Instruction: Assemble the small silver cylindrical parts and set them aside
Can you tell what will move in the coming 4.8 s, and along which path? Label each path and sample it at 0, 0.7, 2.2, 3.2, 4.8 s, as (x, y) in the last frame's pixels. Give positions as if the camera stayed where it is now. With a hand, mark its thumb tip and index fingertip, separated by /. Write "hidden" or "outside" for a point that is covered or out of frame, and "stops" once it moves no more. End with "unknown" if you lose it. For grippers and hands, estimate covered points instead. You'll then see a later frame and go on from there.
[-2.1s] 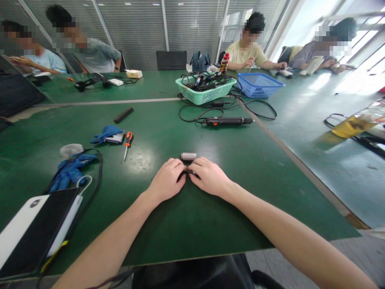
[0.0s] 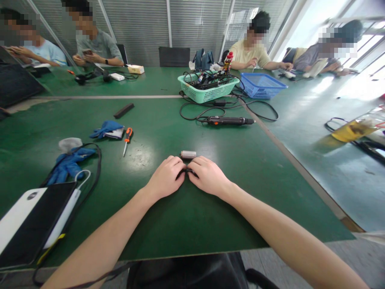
right hand: (190, 172)/(190, 172) (190, 172)/(190, 173) (188, 173)/(188, 173) (187, 176)/(187, 176) (243, 152)/(242, 152)

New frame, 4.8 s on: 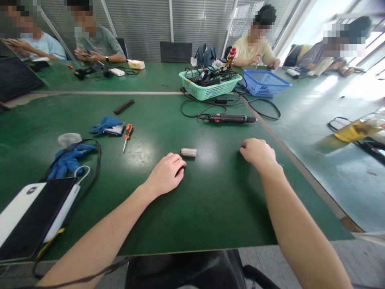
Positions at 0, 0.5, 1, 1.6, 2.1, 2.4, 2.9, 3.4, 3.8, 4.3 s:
silver cylindrical part: (188, 153) (188, 153) (188, 153) (188, 157) (190, 165) (191, 167) stops
right hand: (244, 150)/(243, 150) (262, 150)/(262, 149) unknown

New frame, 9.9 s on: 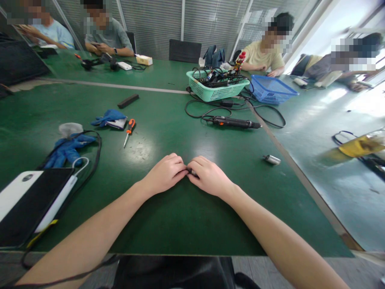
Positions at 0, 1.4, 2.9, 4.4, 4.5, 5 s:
silver cylindrical part: (193, 172) (193, 171) (193, 171) (248, 146) (249, 146) (254, 147)
right hand: (190, 173)/(189, 174) (189, 173)/(190, 174) (191, 173)/(190, 174) (243, 146)/(243, 146) (245, 146)/(246, 145) (248, 146)/(256, 149)

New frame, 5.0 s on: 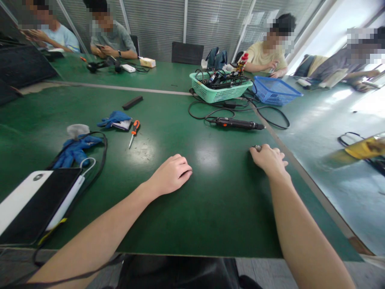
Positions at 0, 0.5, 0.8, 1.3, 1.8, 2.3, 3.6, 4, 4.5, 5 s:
silver cylindrical part: hidden hidden hidden (207, 166) (203, 173) (196, 178) (200, 178) stops
silver cylindrical part: (259, 149) (199, 158) (193, 165) (190, 161) (191, 160) (194, 161) stops
left hand: (191, 172)/(191, 175) (188, 166)/(189, 165) (189, 169)/(190, 162) (185, 165)/(186, 160) (186, 165)/(188, 158) (186, 167)/(191, 155) (190, 179)/(190, 179) stops
right hand: (252, 147)/(261, 150) (203, 162)/(199, 154) (198, 173)/(192, 157) (211, 170)/(207, 164) (204, 178)/(199, 173) (196, 184)/(194, 178) (198, 182)/(200, 178) (197, 182)/(197, 178) stops

